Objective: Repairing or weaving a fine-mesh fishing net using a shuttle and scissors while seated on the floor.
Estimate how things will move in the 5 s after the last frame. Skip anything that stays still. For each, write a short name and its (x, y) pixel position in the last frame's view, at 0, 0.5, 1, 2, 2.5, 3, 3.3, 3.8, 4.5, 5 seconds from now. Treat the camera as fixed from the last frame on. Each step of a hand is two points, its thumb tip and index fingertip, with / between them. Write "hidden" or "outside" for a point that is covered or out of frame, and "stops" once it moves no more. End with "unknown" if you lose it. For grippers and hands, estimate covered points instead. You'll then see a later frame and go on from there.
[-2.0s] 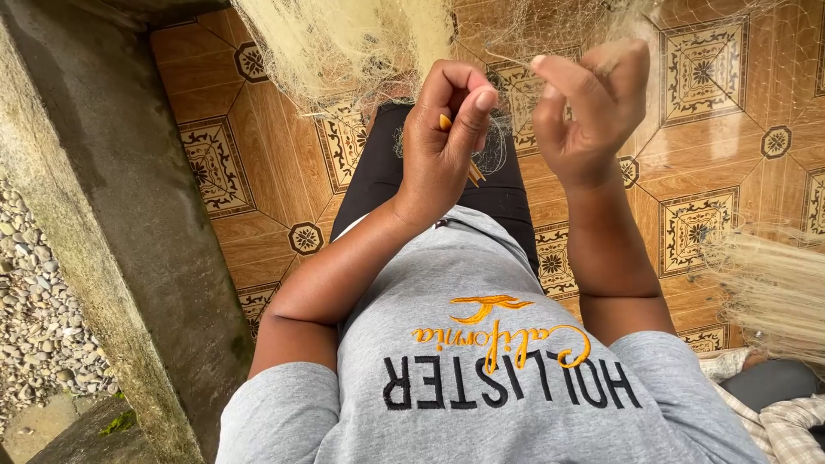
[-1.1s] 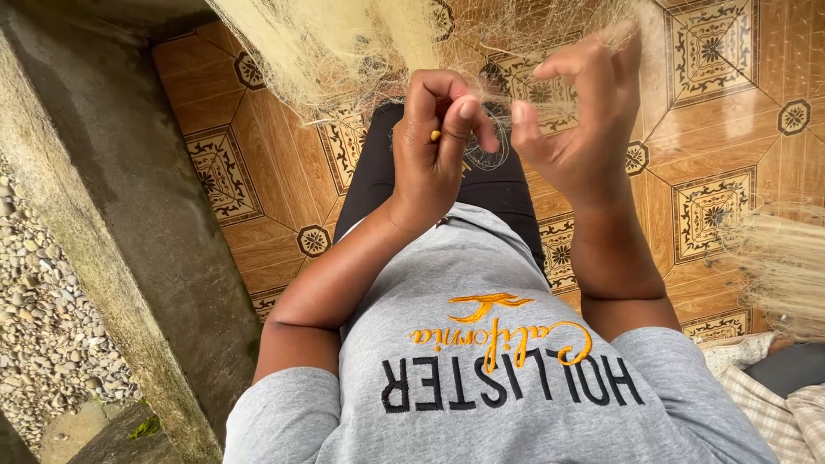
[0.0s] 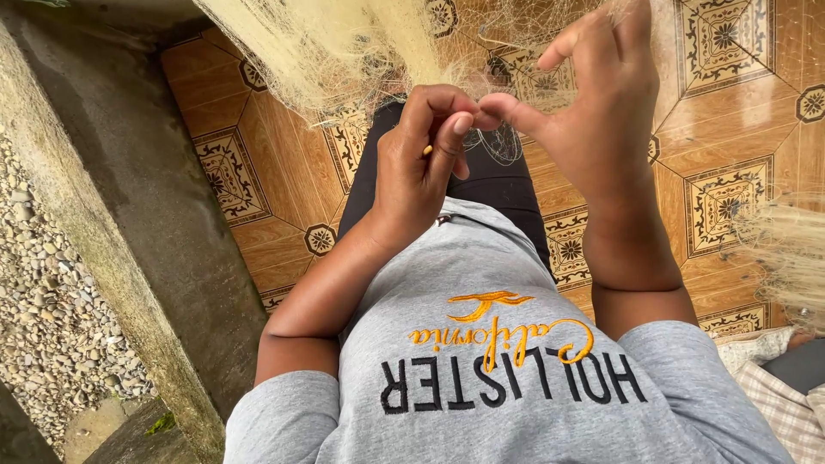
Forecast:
yellow netting shuttle: (427, 151) (447, 194) (448, 180) (419, 154) (436, 134) (417, 106) (419, 109) (426, 148) (417, 157) (421, 164)
pale fine-mesh fishing net: (419, 45) (421, 52) (420, 45) (408, 38) (403, 30) (394, 31) (395, 32) (401, 33) (394, 34) (397, 25)
left hand: (468, 116)/(468, 112) (475, 156)/(485, 144) (490, 150)/(494, 151) (474, 109)/(490, 112) (494, 96)/(476, 77) (466, 76)/(458, 72) (464, 78)/(459, 78) (450, 88)/(443, 89) (434, 94)/(430, 99) (437, 96)/(435, 101)
right hand: (477, 93)/(557, 65) (474, 84)/(552, 66) (486, 67)/(552, 67) (475, 86)/(542, 66) (461, 91)/(534, 52) (491, 71)/(543, 41) (504, 55)/(542, 36) (507, 82)/(551, 4) (563, 16)/(586, 26) (572, 60)/(570, 92)

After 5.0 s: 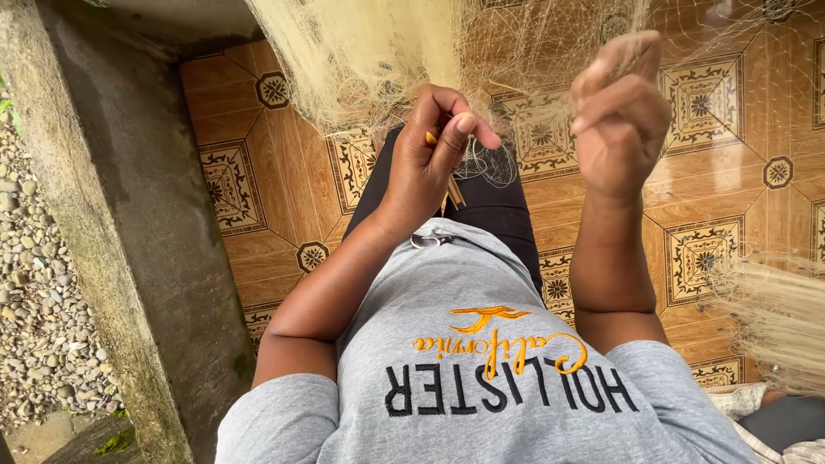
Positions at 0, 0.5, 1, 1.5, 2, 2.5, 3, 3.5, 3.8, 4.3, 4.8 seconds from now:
yellow netting shuttle: (447, 177) (453, 185) (451, 167) (462, 174) (474, 189) (437, 184) (463, 235) (465, 258) (464, 250) (459, 255) (446, 188)
pale fine-mesh fishing net: (441, 52) (444, 56) (443, 59) (450, 61) (457, 66) (458, 66) (453, 73) (451, 73) (449, 72) (456, 72) (462, 71)
left hand: (470, 117)/(467, 121) (478, 126)/(472, 130) (494, 146)/(486, 145) (506, 152)/(500, 147) (508, 163)/(513, 156) (478, 152)/(481, 133) (533, 220)/(544, 170) (487, 229)/(500, 216) (477, 242)/(496, 236) (491, 244)/(500, 214) (459, 175)/(472, 155)
right hand: (590, 99)/(587, 126) (517, 107)/(546, 76) (508, 129)/(542, 59) (506, 130)/(543, 69) (498, 119)/(547, 72) (490, 110)/(557, 65) (478, 91)/(546, 59) (484, 75)/(571, 35) (497, 63)/(608, 5) (514, 46)/outside (502, 71)/(593, 34)

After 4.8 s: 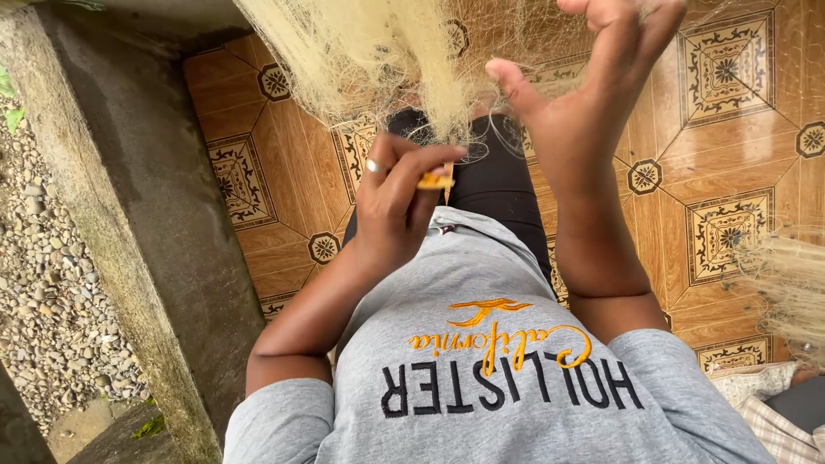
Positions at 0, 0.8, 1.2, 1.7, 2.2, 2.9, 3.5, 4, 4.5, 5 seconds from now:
yellow netting shuttle: (432, 182) (448, 59) (436, 51) (435, 47) (445, 54) (449, 49) (452, 41) (428, 131) (490, 149) (484, 155)
pale fine-mesh fishing net: (438, 58) (403, 42) (392, 47) (394, 47) (398, 48) (399, 48) (403, 41) (418, 44) stops
left hand: (446, 167)/(456, 146) (480, 70)/(480, 63) (466, 61)/(469, 58) (466, 56)/(472, 54) (475, 62)/(481, 58) (481, 55)/(488, 54) (485, 51)/(492, 44) (444, 128)/(417, 70) (493, 166)/(496, 134) (496, 161)/(496, 132)
right hand: (481, 55)/(573, 7) (476, 85)/(529, 27) (534, 70)/(534, 39) (525, 84)/(529, 54) (533, 77)/(536, 72) (526, 93)/(524, 93) (533, 98)/(533, 95) (541, 96)/(543, 90) (539, 103)/(534, 97) (536, 114)/(533, 103)

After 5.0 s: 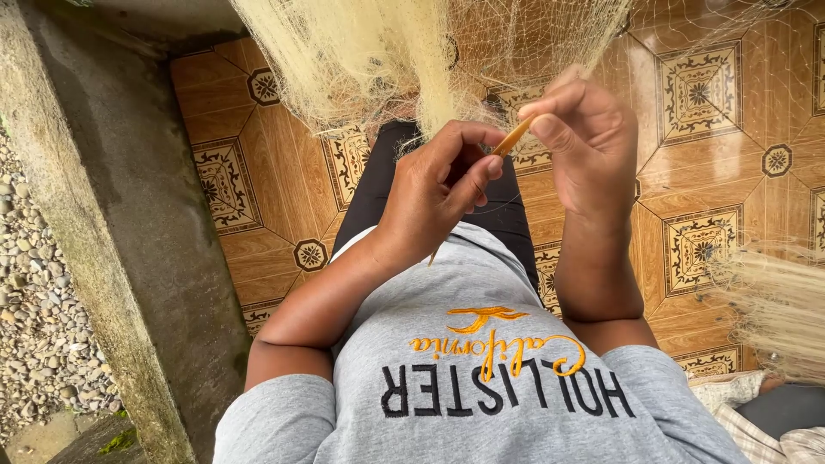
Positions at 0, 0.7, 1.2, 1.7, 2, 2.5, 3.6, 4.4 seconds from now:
yellow netting shuttle: (490, 161) (533, 105) (569, 88) (616, 66) (661, 55) (613, 157) (398, 125) (436, 132)
pale fine-mesh fishing net: (433, 54) (427, 34) (417, 37) (414, 40) (395, 41) (364, 37) (432, 58) (439, 50)
left hand: (501, 168)/(502, 140) (535, 113)/(537, 69) (559, 78)/(556, 82) (581, 80)/(589, 63) (635, 88)/(686, 32) (553, 124)/(579, 94) (507, 142)/(532, 120) (487, 127)/(489, 116)
right hand: (541, 125)/(538, 114) (551, 108)/(554, 108) (549, 101)/(555, 98) (538, 106)/(539, 98) (548, 106)/(556, 92) (584, 97)/(597, 56) (592, 90)/(545, 76) (575, 101)/(526, 89)

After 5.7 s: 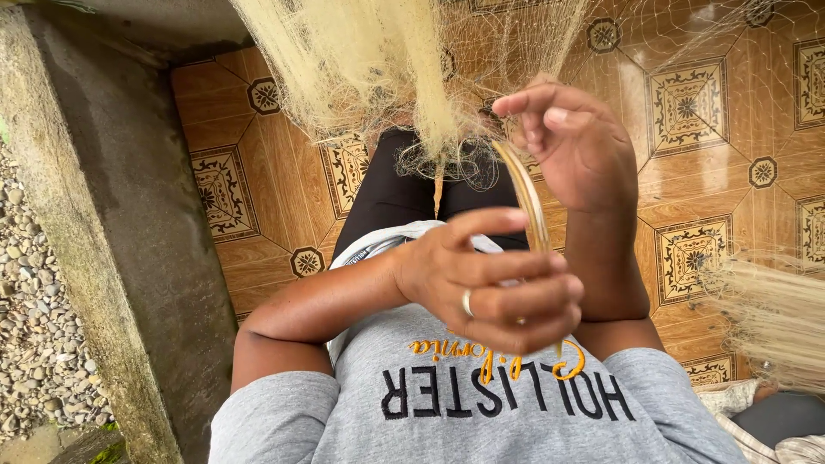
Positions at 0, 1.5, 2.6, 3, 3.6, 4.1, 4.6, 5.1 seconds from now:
yellow netting shuttle: (532, 217) (357, 151) (450, 265) (437, 260) (492, 165) (508, 155) (482, 181) (427, 197)
pale fine-mesh fishing net: (431, 58) (436, 67) (442, 69) (443, 69) (436, 52) (434, 51) (448, 66) (451, 71)
left hand: (579, 293)/(579, 317) (331, 162)/(384, 141) (464, 315)/(462, 277) (431, 293)/(447, 269) (488, 105)/(494, 127) (520, 90)/(516, 115) (494, 111)/(494, 153) (456, 153)/(474, 151)
right hand: (552, 114)/(512, 107) (559, 108)/(560, 77) (581, 90)/(582, 71) (565, 95)/(564, 76) (573, 143)/(550, 103) (539, 153)/(540, 148) (586, 108)/(593, 104) (611, 79)/(609, 63)

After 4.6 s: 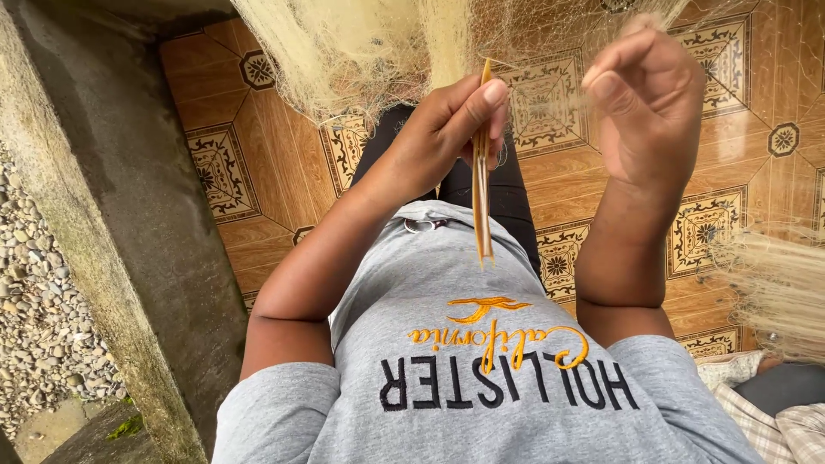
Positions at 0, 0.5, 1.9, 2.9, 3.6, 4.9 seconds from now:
yellow netting shuttle: (482, 165) (424, 184) (467, 201) (473, 277) (489, 140) (453, 267)
pale fine-mesh fishing net: (445, 39) (448, 44) (450, 47) (449, 47) (435, 35) (454, 54)
left hand: (494, 89)/(495, 135) (454, 136)/(473, 133) (506, 202)/(470, 204) (527, 345)/(502, 325) (482, 93)/(527, 49) (487, 319)/(464, 301)
right hand: (595, 83)/(603, 78) (623, 49)/(622, 31) (597, 72)/(598, 38) (593, 68)/(596, 30) (607, 99)/(600, 41) (656, 50)/(660, 12)

